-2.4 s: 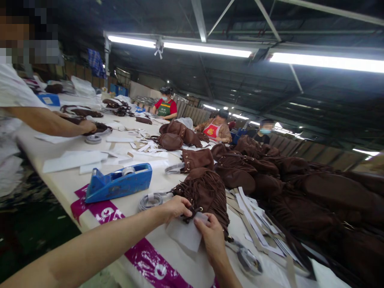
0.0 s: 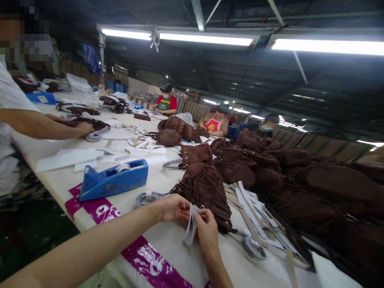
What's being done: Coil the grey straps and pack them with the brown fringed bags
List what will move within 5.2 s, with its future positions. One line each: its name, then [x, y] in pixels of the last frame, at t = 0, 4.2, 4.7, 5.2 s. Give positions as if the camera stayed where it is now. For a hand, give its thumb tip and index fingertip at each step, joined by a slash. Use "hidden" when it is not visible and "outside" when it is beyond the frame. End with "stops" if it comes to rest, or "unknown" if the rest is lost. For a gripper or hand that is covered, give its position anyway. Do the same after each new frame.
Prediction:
left hand: [189, 214]/[193, 213] [200, 229]/[197, 226] [198, 231]/[200, 229] [198, 225]/[197, 229]

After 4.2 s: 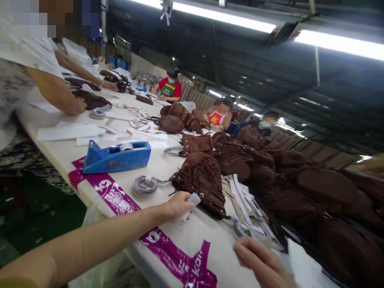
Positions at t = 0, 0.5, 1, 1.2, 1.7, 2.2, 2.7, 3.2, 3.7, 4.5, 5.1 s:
white tissue paper sheet: [191, 203] [177, 192] [180, 195] [184, 198] [184, 200] [172, 205] [185, 214] [209, 206] [216, 198] [221, 185] [221, 185]
left hand: [196, 209]/[194, 207] [195, 211]/[196, 209] [195, 205]/[194, 209] [195, 203]/[194, 209] [199, 202]/[195, 210] [198, 209]/[198, 209] [194, 202]/[190, 208] [195, 193]/[199, 197] [192, 194]/[201, 190] [182, 187]/[196, 183] [182, 181]/[186, 185]

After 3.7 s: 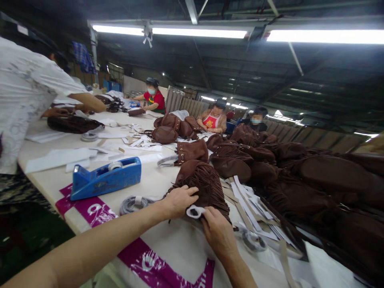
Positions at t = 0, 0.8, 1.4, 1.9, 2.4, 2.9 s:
white tissue paper sheet: [195, 212] [199, 196] [199, 196] [199, 196] [199, 196] [205, 194]
left hand: [188, 207]/[197, 201] [177, 201]/[191, 194] [176, 194]/[181, 197] [182, 200]/[183, 202] [178, 193]/[178, 196] [195, 210]/[199, 201]
right hand: [205, 219]/[199, 217] [219, 222]/[213, 212] [218, 215]/[216, 218] [221, 216]/[217, 216] [228, 215]/[225, 217] [206, 219]/[204, 206]

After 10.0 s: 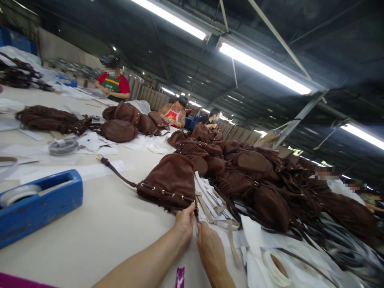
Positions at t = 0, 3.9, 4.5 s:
brown fringed bag: [170, 184] [147, 167] [147, 167]
long grey strap: [196, 227] hidden outside
left hand: [194, 203]/[194, 201] outside/[265, 251] [198, 224]/[204, 222]

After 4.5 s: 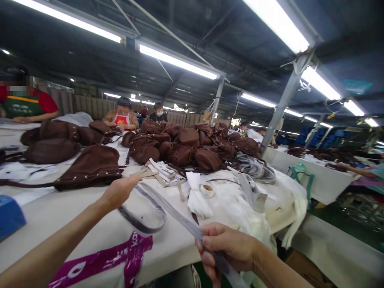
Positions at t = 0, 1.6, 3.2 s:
long grey strap: [163, 208] [196, 138] [206, 137]
left hand: [135, 185]/[142, 183] [169, 152]/[179, 144] [170, 146]/[178, 148]

